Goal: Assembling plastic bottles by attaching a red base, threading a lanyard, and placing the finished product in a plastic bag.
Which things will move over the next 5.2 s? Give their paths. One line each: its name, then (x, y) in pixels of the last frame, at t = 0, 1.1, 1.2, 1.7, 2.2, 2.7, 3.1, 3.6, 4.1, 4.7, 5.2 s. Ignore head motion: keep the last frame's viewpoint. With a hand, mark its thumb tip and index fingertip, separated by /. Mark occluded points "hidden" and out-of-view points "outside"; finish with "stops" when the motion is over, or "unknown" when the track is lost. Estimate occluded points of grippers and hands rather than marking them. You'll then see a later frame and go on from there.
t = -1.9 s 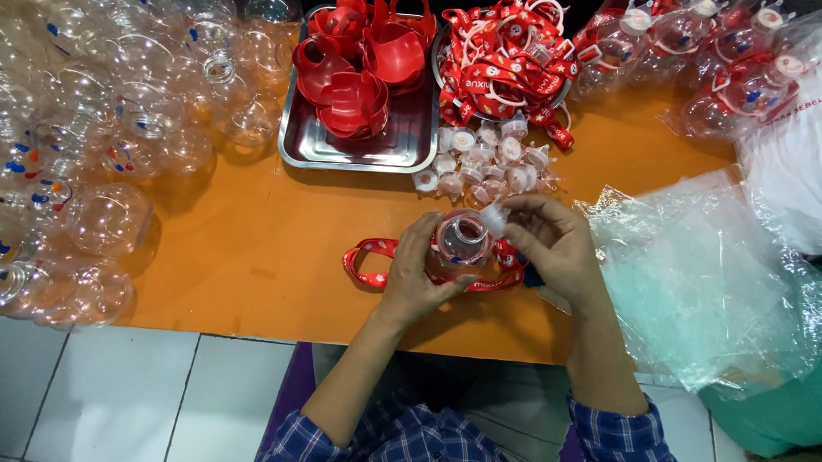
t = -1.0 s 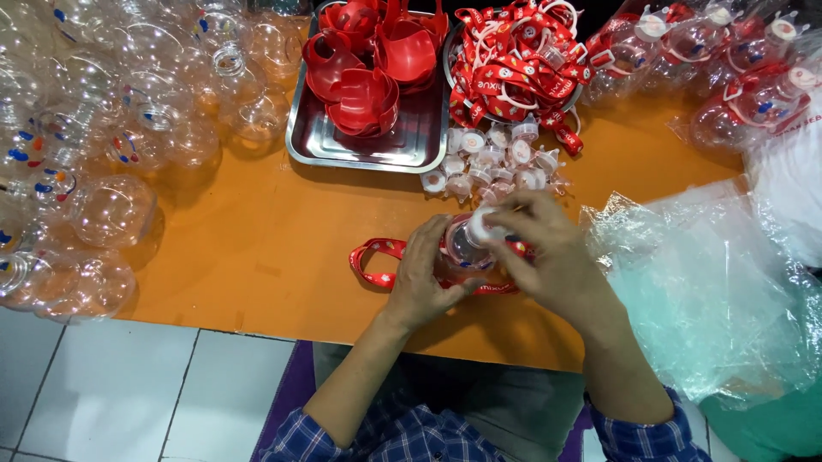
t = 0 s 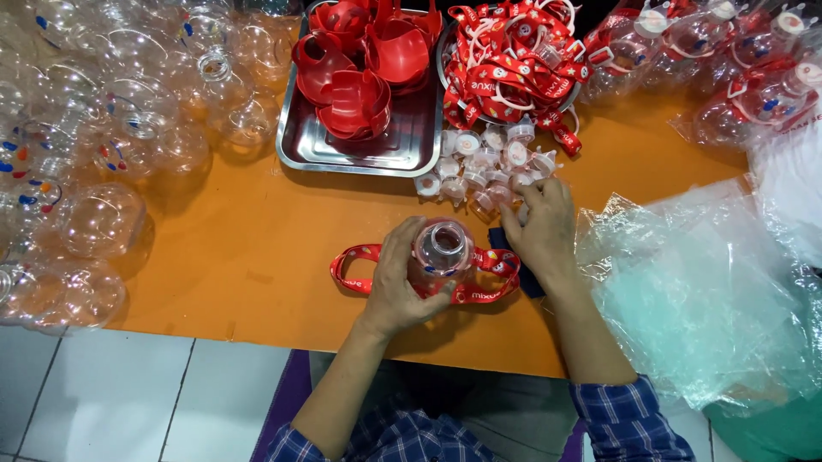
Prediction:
clear bottle with red holder and lanyard: (442, 253) (456, 255) (457, 256) (455, 259) (458, 256) (459, 256) (461, 256) stops
left hand: (456, 288)/(425, 222) (473, 291)/(445, 225) (473, 290)/(444, 225) (476, 292)/(447, 225) stops
right hand: (501, 205)/(514, 193) (484, 237)/(473, 227) (481, 232)/(473, 227) (479, 274)/(443, 231) (465, 260)/(483, 221) (483, 262)/(457, 216) (457, 293)/(459, 194) (470, 264)/(476, 220) (472, 267)/(464, 199) (461, 260)/(479, 185) (458, 261)/(487, 214)

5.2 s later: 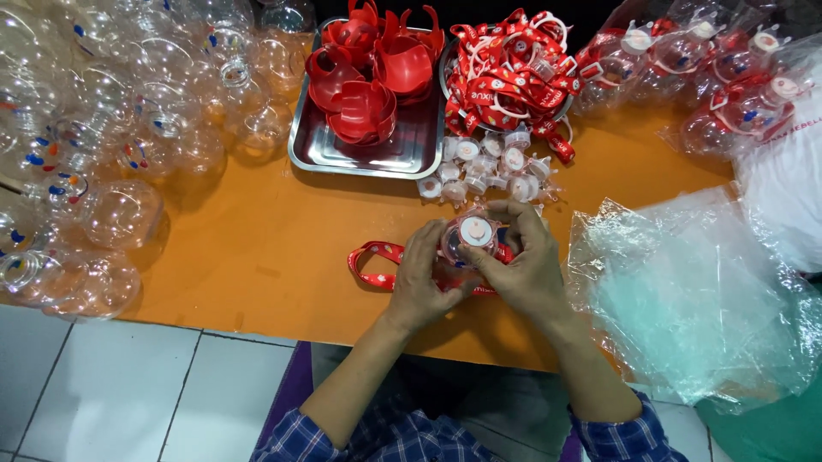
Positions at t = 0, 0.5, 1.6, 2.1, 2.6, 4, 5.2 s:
clear bottle with red holder and lanyard: (466, 246) (469, 252) (459, 251) (466, 217) (462, 211) stops
clear plastic bag: hidden hidden hidden hidden hidden (552, 283) (515, 322)
left hand: (481, 282)/(448, 222) (470, 291)/(440, 221) (477, 255)/(444, 244) (453, 180)/(431, 237) (423, 185)/(427, 216) (511, 348)/(498, 290) (484, 330)/(481, 318)
right hand: (459, 250)/(487, 206) (458, 281)/(482, 226) (490, 235)/(471, 262) (504, 231)/(488, 243) (506, 253)/(504, 219) (649, 310)/(618, 285) (583, 330)/(575, 314)

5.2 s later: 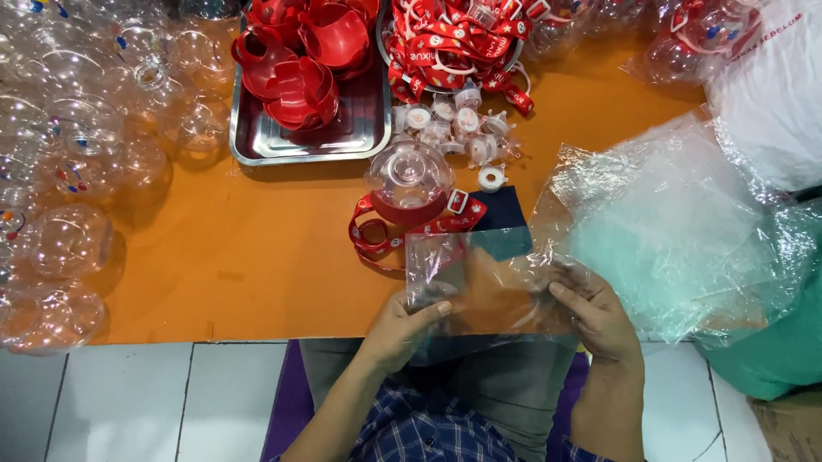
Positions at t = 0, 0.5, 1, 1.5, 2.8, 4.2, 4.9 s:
clear plastic bag: (485, 289) (475, 290) (479, 287) (469, 283) (477, 297) (289, 234) (284, 234)
left hand: (451, 302)/(449, 291) (444, 299)/(436, 304) (439, 293)/(428, 301) (406, 283)/(408, 274) (449, 291)/(458, 280) (264, 305)/(265, 308) (278, 321)/(278, 309)
right hand: (558, 286)/(548, 272) (555, 283)/(548, 248) (548, 282)/(537, 253) (548, 279)/(542, 245) (510, 306)/(473, 281) (347, 270)/(352, 275) (359, 280)/(359, 280)

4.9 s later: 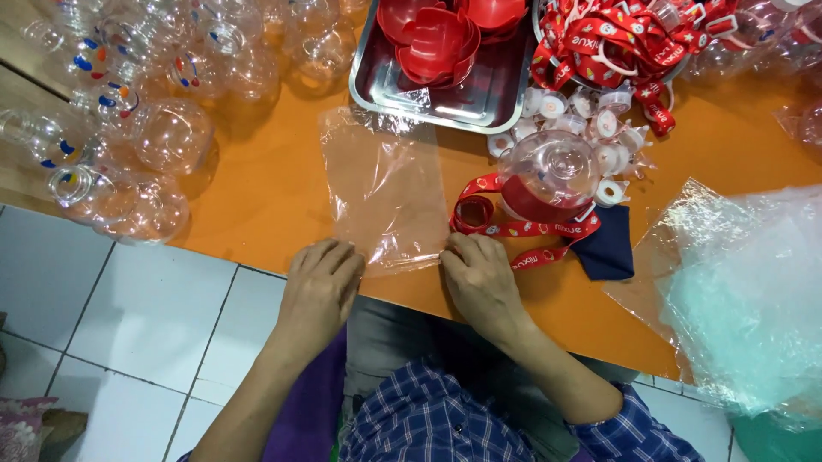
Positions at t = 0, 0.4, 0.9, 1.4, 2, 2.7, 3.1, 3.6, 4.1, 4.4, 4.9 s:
clear plastic bag: (385, 190) (385, 188) (384, 186) (385, 183) (386, 184) (371, 182) (368, 184) (375, 180) (360, 193) (388, 233) (433, 352)
left hand: (357, 275)/(360, 264) (359, 278)/(361, 274) (359, 278)/(357, 277) (357, 267)/(351, 276) (356, 267)/(333, 272) (374, 307)/(379, 270) (369, 304)/(371, 276) (363, 304)/(361, 271) (356, 297)/(364, 286) (385, 322)/(388, 316) (449, 310)/(435, 316)
right hand: (446, 258)/(446, 257) (440, 264)/(438, 265) (438, 267)/(437, 266) (440, 259)/(446, 261) (442, 263)/(454, 262) (412, 306)/(396, 266) (414, 294)/(412, 256) (394, 305)/(384, 264) (405, 292)/(434, 249) (389, 301)/(390, 299) (498, 328)/(486, 322)

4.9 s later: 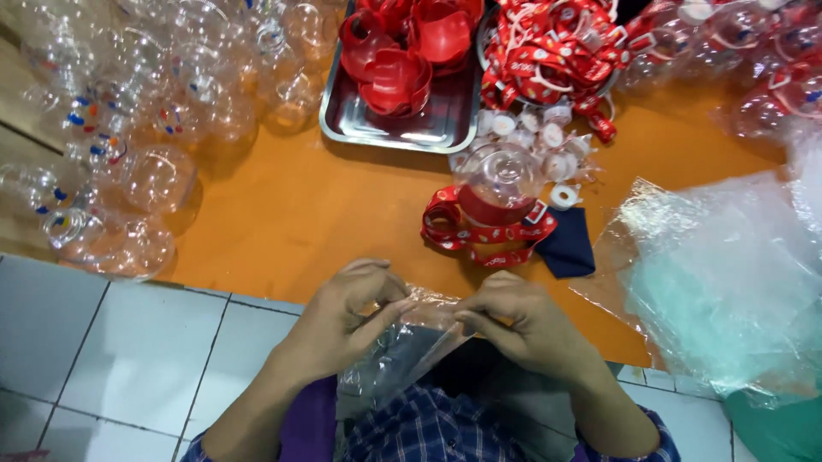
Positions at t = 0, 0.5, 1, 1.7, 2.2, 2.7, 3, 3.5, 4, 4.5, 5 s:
clear plastic bag: (401, 346) (473, 286) (510, 277) (558, 338) (545, 325) (547, 322) (551, 321) (550, 336) (568, 358) (537, 309) (506, 259)
left hand: (411, 306)/(401, 313) (473, 240)/(481, 220) (514, 267)/(518, 254) (570, 319)/(562, 235) (577, 284)/(560, 209) (569, 260)/(575, 222) (552, 252)/(559, 244) (570, 248)/(573, 246) (501, 230)/(502, 258) (506, 196)/(503, 199) (473, 168)/(471, 172)
right hand: (460, 321)/(450, 317) (530, 264)/(515, 264) (523, 255)/(510, 244) (579, 210)/(559, 204) (572, 229)/(556, 214) (581, 252)/(567, 230) (607, 230)/(594, 200) (645, 240)/(602, 193) (565, 228)/(553, 247) (549, 196)/(546, 199) (541, 180)/(544, 188)

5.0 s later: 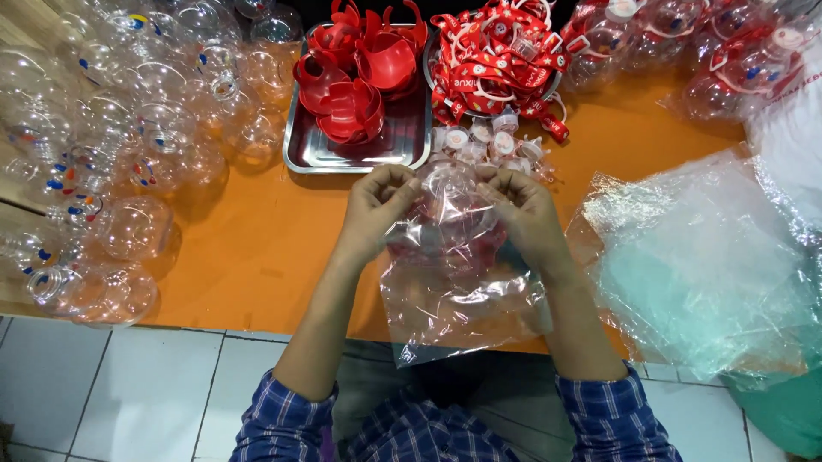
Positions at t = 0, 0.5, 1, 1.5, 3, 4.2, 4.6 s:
clear plastic bag: (460, 267) (448, 246) (420, 207) (398, 175) (397, 164) (398, 143) (402, 149)
left hand: (418, 185)/(419, 189) (420, 166)/(416, 176) (420, 187)/(412, 182) (408, 203)/(411, 190) (456, 240)/(444, 199) (447, 241)/(421, 158) (455, 244)/(441, 174)
right hand: (478, 188)/(484, 195) (469, 188)/(470, 191) (474, 149)/(445, 150) (447, 207)/(455, 175) (445, 238)/(474, 175) (439, 231)/(479, 170) (444, 229)/(475, 170)

